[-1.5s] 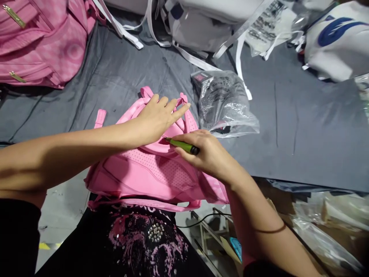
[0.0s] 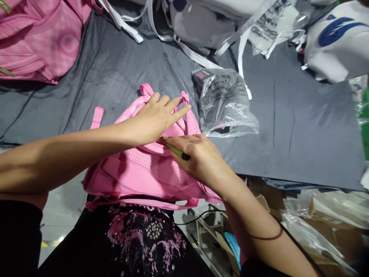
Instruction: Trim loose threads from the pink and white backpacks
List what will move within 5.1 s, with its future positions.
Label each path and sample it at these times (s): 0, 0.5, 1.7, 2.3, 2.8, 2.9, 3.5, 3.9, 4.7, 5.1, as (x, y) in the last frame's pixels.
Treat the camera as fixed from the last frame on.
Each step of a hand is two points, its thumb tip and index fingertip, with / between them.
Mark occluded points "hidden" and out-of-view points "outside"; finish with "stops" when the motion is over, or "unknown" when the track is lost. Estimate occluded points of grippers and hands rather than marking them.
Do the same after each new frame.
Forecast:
pink patterned backpack: (151, 164) (160, 167) (167, 168) (169, 167) (165, 165) (162, 163) (159, 164) (158, 164) (147, 163) (149, 163)
green thread trimming tool: (176, 150) (172, 153) (152, 148) (157, 149) (152, 147) (146, 146) (146, 146) (146, 147) (213, 128) (237, 121)
clear plastic bag of black tags: (225, 102) (225, 102) (225, 102) (225, 102) (225, 102) (225, 102) (225, 102) (225, 102) (225, 103) (232, 99)
left hand: (167, 131)/(190, 106) (144, 138)/(175, 98) (131, 131)/(161, 101) (124, 131)/(157, 98) (124, 134)/(157, 98) (125, 135)/(157, 98) (125, 136)/(157, 99) (127, 133)/(156, 98) (125, 124)/(147, 96) (124, 125)/(146, 96)
right hand: (171, 151)/(164, 147) (165, 153)/(156, 144) (147, 150)/(139, 140) (152, 151)/(143, 139) (143, 147)/(138, 136) (142, 147)/(137, 136) (141, 146)/(136, 136) (141, 146)/(136, 136) (218, 131)/(219, 117) (216, 112)/(210, 108)

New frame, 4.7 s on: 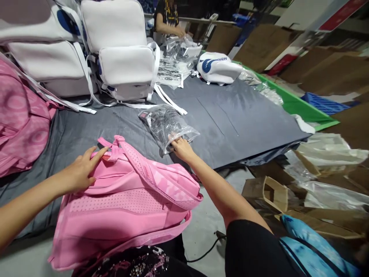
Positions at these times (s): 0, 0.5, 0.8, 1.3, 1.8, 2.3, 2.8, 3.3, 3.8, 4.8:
pink patterned backpack: (124, 202) (127, 201) (126, 200) (128, 198) (127, 201) (128, 200) (127, 198) (125, 199) (115, 213) (115, 213)
green thread trimming tool: (162, 148) (180, 135) (177, 141) hidden hidden hidden (173, 137) (169, 148) (159, 178) hidden
clear plastic bag of black tags: (168, 127) (169, 123) (168, 125) (160, 124) (163, 126) (162, 126) (162, 125) (158, 129) stops
black tag: hidden hidden hidden hidden hidden hidden hidden (159, 141) (133, 178) (118, 176)
left hand: (94, 175)/(105, 148) (93, 176)/(104, 148) (94, 176)/(105, 148) (94, 176)/(106, 147) (94, 176)/(105, 148) (93, 177)/(107, 148) (93, 177)/(107, 148) (94, 177)/(107, 148) (135, 175)/(128, 177) (104, 179)/(114, 177)
right hand: (173, 147)/(169, 138) (163, 136)/(160, 134) (159, 142)/(152, 135) (157, 142)/(158, 140) (159, 141)/(155, 133) unknown

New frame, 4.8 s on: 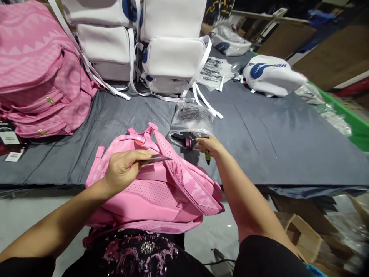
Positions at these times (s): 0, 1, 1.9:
pink patterned backpack: (153, 186) (143, 189) (143, 190)
green thread trimming tool: hidden (174, 162) (149, 151)
black tag: (155, 159) (134, 171) hidden
left hand: (141, 158)/(151, 159) (120, 178)/(121, 173) (110, 178)/(105, 159)

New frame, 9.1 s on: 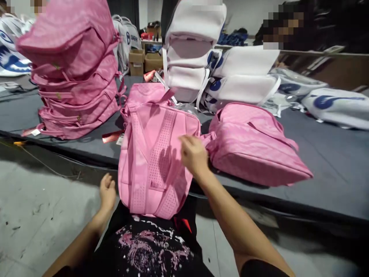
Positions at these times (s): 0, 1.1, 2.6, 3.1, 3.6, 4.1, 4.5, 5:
green thread trimming tool: hidden (203, 169) (205, 167) (206, 168) (204, 166) (197, 161) (198, 164) (194, 167)
pink patterned backpack: (159, 158) (150, 145) (150, 143) (149, 146) (156, 153) (170, 180) stops
left hand: (114, 170)/(110, 161) (190, 173)/(188, 174) (190, 155)/(184, 161) (190, 157)/(183, 160) (189, 149)/(184, 148) (178, 159)/(177, 151) (164, 149)/(159, 143) (182, 149)/(198, 129)
right hand: (184, 147)/(177, 141) (205, 160)/(202, 155) (195, 159)/(194, 161) (195, 159)/(194, 161) (196, 163)/(206, 151) (187, 154)/(186, 149) (188, 160)/(188, 151) (185, 169)/(184, 157)

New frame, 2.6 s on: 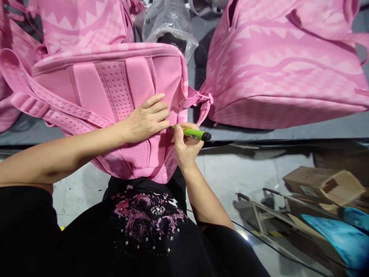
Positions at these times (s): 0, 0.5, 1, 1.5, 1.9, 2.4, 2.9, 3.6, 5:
green thread trimming tool: (194, 134) (195, 134) (185, 160) (177, 137) (178, 142) (173, 147) (174, 129) (174, 125) (165, 124)
pink patterned backpack: (115, 108) (116, 111) (117, 134) (146, 162) (145, 155) (150, 147) (151, 144) (151, 139) (145, 138)
left hand: (170, 121)/(163, 129) (170, 122)/(162, 127) (158, 123)/(150, 120) (149, 134)/(145, 119) (113, 132)/(105, 119) (156, 110)/(178, 62) (159, 109)/(179, 81) (152, 101)/(168, 79) (154, 102)/(169, 78)
right hand: (177, 124)/(177, 126) (178, 123)/(178, 125) (172, 149)/(189, 133) (160, 127)/(155, 119) (164, 134)/(159, 124) (160, 151)/(155, 134) (165, 130)/(158, 122) (164, 126)/(154, 121) (160, 125)/(150, 121)

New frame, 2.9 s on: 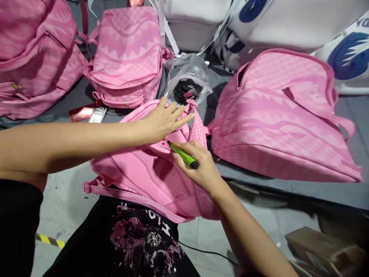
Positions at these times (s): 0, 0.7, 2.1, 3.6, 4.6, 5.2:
green thread trimming tool: (184, 155) (184, 152) (176, 150) (163, 143) stops
pink patterned backpack: (159, 163) (159, 158) (154, 156) (157, 167) (164, 166) (167, 164)
left hand: (172, 135)/(195, 117) (168, 127)/(186, 113) (170, 127)/(187, 113) (150, 128)/(176, 96) (147, 124)/(176, 105) (144, 126)/(173, 93)
right hand: (176, 154)/(171, 146) (175, 151)/(167, 144) (171, 148)/(163, 143) (156, 143)/(151, 132) (160, 145)/(154, 135) (155, 140)/(149, 133)

